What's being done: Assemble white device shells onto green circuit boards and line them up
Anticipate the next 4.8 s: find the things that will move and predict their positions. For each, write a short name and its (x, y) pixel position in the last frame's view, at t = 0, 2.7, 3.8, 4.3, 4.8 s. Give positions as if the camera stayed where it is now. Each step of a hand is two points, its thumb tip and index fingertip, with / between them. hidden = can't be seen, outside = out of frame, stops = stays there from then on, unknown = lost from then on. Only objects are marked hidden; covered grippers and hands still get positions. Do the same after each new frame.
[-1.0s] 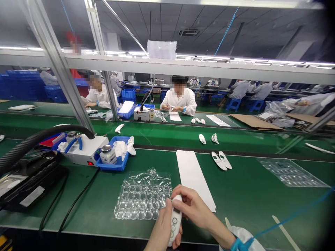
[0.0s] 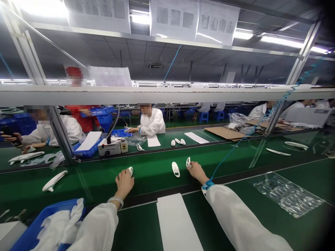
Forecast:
assembled white thermometer: (130, 172) outside stops
right hand: (187, 167)/(189, 165) outside unknown

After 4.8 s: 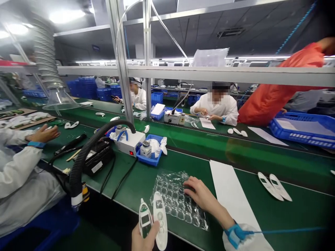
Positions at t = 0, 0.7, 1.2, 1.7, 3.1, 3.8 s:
white front shell with buttons: (160, 220) (163, 180) (162, 190) (160, 203) (168, 205) (168, 204)
white thermometer body with green circuit board: (145, 220) (154, 174) (153, 183) (148, 196) (156, 201) (155, 201)
left hand: (157, 215)/(154, 215) (162, 181)/(160, 181) (160, 190)/(158, 192) (162, 200)/(159, 199) (169, 202)/(166, 198) (169, 202)/(166, 199)
right hand: (185, 187)/(184, 189) (195, 195)/(189, 195) (202, 208)/(192, 208) (205, 192)/(203, 197) stops

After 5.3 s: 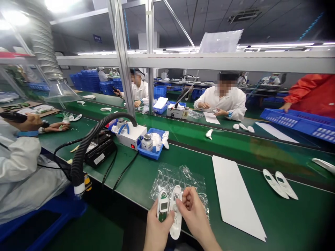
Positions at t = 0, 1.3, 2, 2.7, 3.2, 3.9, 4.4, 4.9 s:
white front shell with buttons: (176, 211) (78, 220) (132, 232) (147, 225) (184, 218) (231, 208) (230, 205) (225, 208)
white thermometer body with green circuit board: (163, 208) (66, 231) (106, 236) (142, 218) (179, 210) (226, 201) (225, 199) (221, 205)
left hand: (173, 209)/(171, 205) (55, 223)/(78, 220) (101, 224)/(112, 215) (151, 216)/(150, 210) unknown
right hand: (177, 197)/(182, 198) (76, 204)/(76, 218) (138, 218)/(127, 227) (145, 236)/(142, 216) unknown

